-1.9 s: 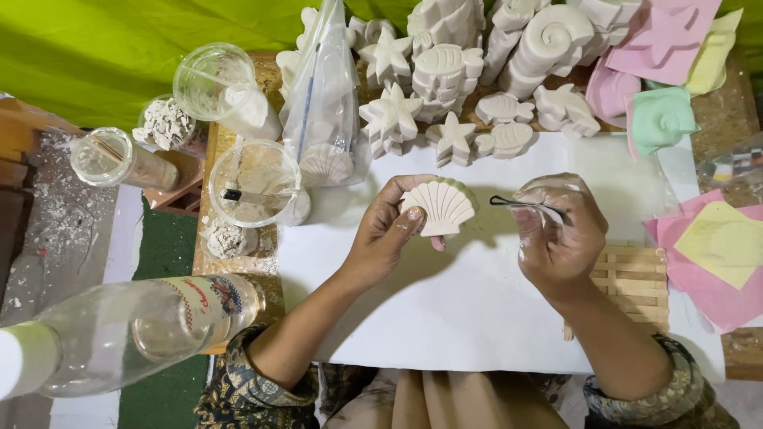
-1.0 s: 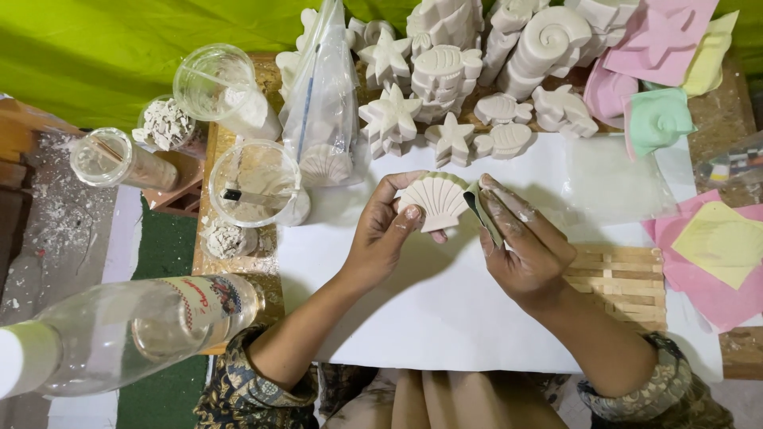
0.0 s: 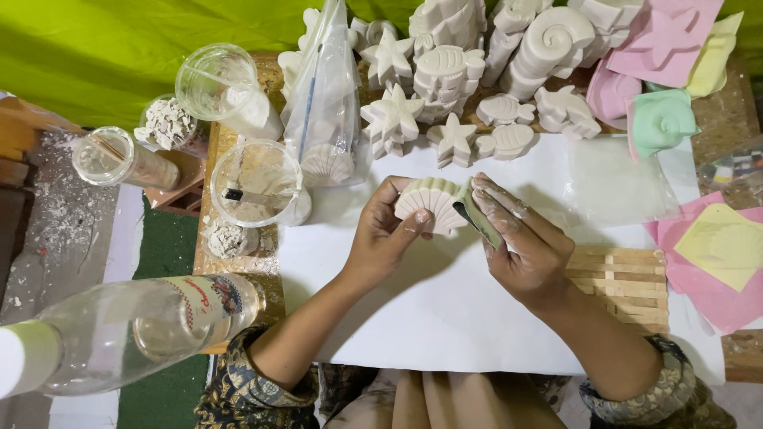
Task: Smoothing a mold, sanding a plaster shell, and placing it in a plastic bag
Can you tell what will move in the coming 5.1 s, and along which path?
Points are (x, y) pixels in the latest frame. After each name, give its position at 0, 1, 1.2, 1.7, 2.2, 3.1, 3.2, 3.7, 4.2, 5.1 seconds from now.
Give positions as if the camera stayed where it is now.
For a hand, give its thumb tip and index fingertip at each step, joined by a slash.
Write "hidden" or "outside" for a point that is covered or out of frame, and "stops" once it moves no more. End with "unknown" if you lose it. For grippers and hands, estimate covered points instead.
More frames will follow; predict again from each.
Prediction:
white plaster scallop shell: (432, 206) (434, 217) (436, 219) stops
folded piece of sandpaper: (477, 214) (473, 220) (476, 218) (478, 218) (473, 223) (471, 224) (473, 222) (474, 222) (475, 220) (474, 232)
left hand: (426, 213)/(425, 194) (437, 224)/(436, 202) (439, 227)/(436, 200) (436, 223)/(431, 195) (440, 226)/(438, 203) (443, 229)/(439, 205) (441, 229)/(438, 203) (442, 234)/(429, 200) (444, 234)/(436, 196) (448, 240)/(441, 202)
right hand: (478, 209)/(472, 200) (471, 215)/(464, 205) (477, 214)/(467, 204) (479, 214)/(467, 203) (472, 215)/(461, 210) (469, 221)/(459, 212) (475, 217)/(462, 208) (471, 220)/(463, 209) (474, 218)/(463, 207) (468, 228)/(460, 219)

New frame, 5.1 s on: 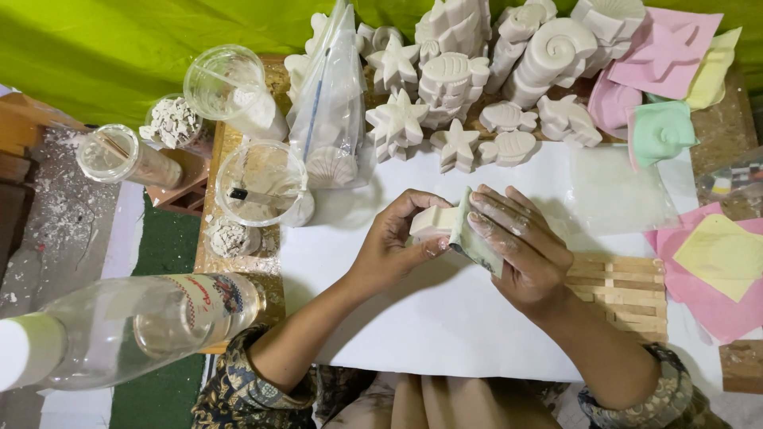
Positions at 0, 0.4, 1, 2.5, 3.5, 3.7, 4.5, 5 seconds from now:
folded piece of sandpaper: (477, 235) (487, 228) (483, 232) (472, 220) (482, 222) stops
right hand: (471, 231)/(464, 221) (474, 232)/(473, 218) (492, 226)/(468, 226) (488, 211)/(466, 203) (497, 208)/(475, 207) (493, 215)/(469, 213) (497, 212)/(470, 206) (497, 208)/(474, 207)

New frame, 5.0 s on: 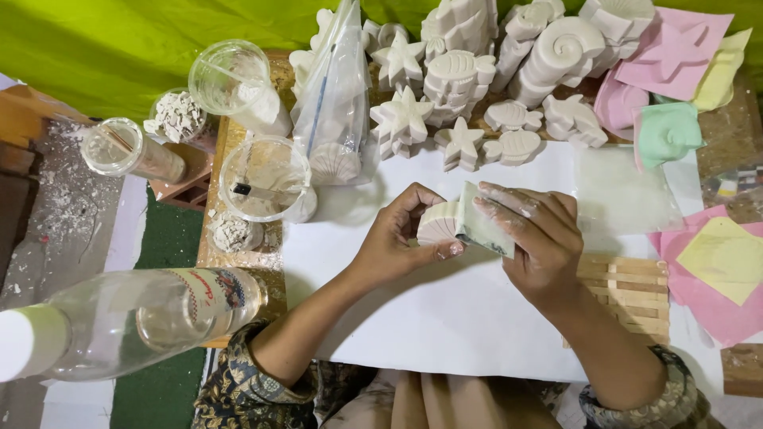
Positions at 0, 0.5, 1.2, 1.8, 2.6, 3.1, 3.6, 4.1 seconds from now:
white plaster scallop shell: (441, 224) (445, 228) (453, 229) (445, 208) (446, 200) (440, 192) (436, 192) (429, 187)
folded piece of sandpaper: (485, 222) (481, 220) (475, 203) (495, 197) (466, 206) (448, 230) (445, 236) (450, 230)
left hand: (460, 248)/(447, 212) (464, 252)/(454, 211) (463, 247)/(454, 204) (435, 215)/(441, 183) (442, 213)/(446, 177) (419, 204)/(439, 177) (411, 202)/(432, 177) (403, 196)/(423, 168)
right hand: (499, 208)/(476, 207) (497, 212)/(472, 205) (506, 205)/(477, 195) (494, 212)/(496, 219) (469, 225)/(471, 215) (447, 250)/(453, 223) (441, 258)/(446, 229) (445, 256)/(453, 226)

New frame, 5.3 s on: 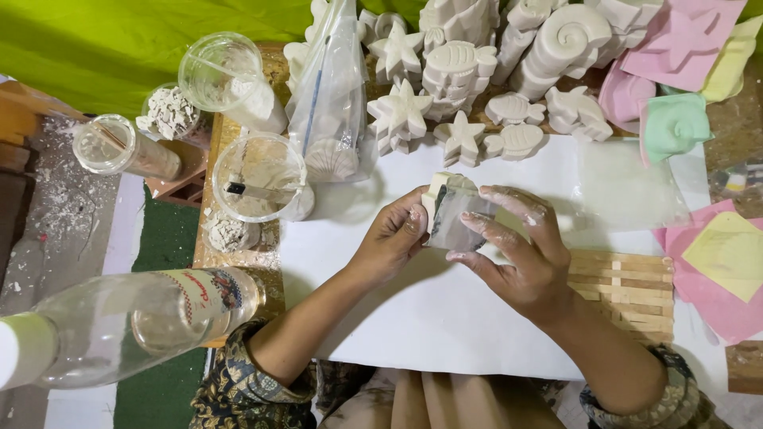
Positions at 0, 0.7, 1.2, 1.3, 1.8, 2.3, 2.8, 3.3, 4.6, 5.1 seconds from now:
white plaster scallop shell: (444, 203) (441, 208) (450, 217) (446, 212) (431, 190) (432, 190) (438, 192) (446, 195) (458, 210) (464, 241)
folded piece of sandpaper: (460, 219) (478, 197) (500, 179) (493, 186) (466, 203) (460, 205) (456, 209) (454, 216) (484, 188) (474, 208)
left hand: (418, 213)/(439, 194) (418, 207)/(444, 187) (446, 222)/(438, 172) (439, 212)/(438, 179) (417, 194)/(418, 170) (416, 195)/(418, 167) (419, 195)/(426, 171) (418, 197)/(430, 175) (444, 218)/(443, 170) (447, 234)/(447, 188)
right hand: (451, 246)/(466, 215) (464, 228)/(484, 189) (497, 221)/(515, 171) (487, 226)/(508, 172) (461, 226)/(470, 201) (456, 233)/(464, 204) (454, 235)/(459, 208) (449, 238)/(455, 212) (509, 219)/(500, 178) (497, 228)/(479, 195)

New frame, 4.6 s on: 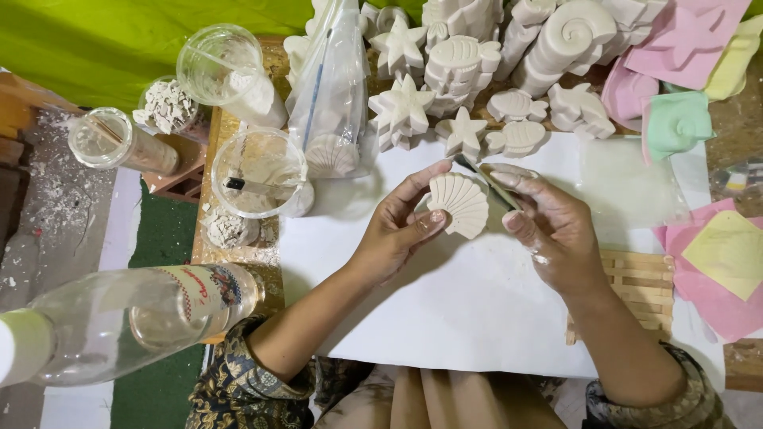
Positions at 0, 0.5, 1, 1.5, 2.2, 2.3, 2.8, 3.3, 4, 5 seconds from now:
white plaster scallop shell: (458, 205) (464, 237) (448, 226) (427, 191) (484, 196) (479, 203) (470, 208) (475, 207) (476, 221) (482, 216)
folded piece of sandpaper: (486, 182) (476, 201) (486, 200) (470, 241) (473, 247) stops
left hand: (444, 213)/(444, 165) (447, 229)/(447, 184) (446, 225)/(434, 170) (404, 181)/(420, 164) (457, 225)/(432, 160) (462, 236)/(440, 157) (451, 227)/(437, 178) (462, 235)/(442, 177) (469, 255)/(455, 171) (465, 237)/(461, 174)
right hand: (510, 214)/(501, 173) (498, 223)/(479, 190) (507, 222)/(489, 196) (472, 224)/(476, 227) (506, 194)/(493, 194) (502, 198)/(491, 193) (476, 225)/(488, 180) (481, 224)/(499, 179) (464, 242)/(495, 189) (475, 230)/(506, 197)

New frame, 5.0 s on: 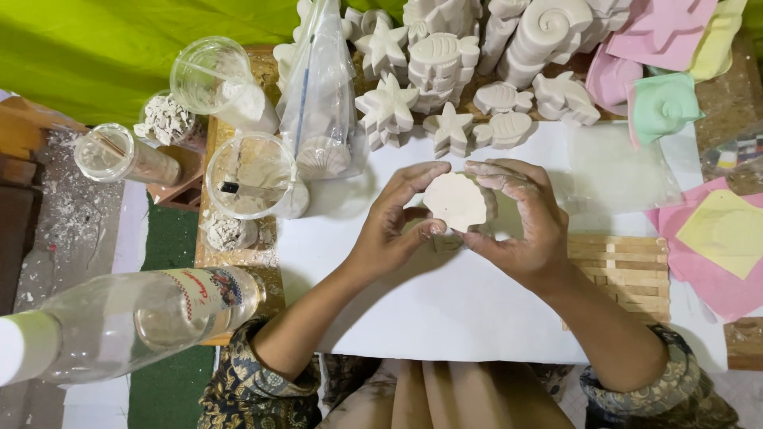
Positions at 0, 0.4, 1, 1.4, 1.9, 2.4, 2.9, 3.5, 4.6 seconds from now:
white plaster scallop shell: (457, 201) (460, 198) (457, 211) (455, 202) (473, 208) (470, 222) stops
small clear plastic bag: (620, 168) (620, 168) (620, 168) (620, 168) (620, 168) (620, 168) (620, 168) (619, 178) (648, 152)
left hand: (449, 226)/(444, 165) (432, 211)/(452, 171) (445, 235)/(458, 194) (437, 223)/(445, 175) (449, 222)/(459, 187) (426, 198)/(435, 176) (425, 197)/(438, 183) (441, 218)/(448, 204) (428, 222)/(431, 177)
right hand: (458, 218)/(485, 183) (462, 214)/(495, 170) (456, 219)/(484, 172) (456, 224)/(486, 172) (454, 224)/(473, 178) (459, 246)/(463, 197) (549, 200)/(554, 169) (606, 196)/(618, 184) outside/(726, 38)

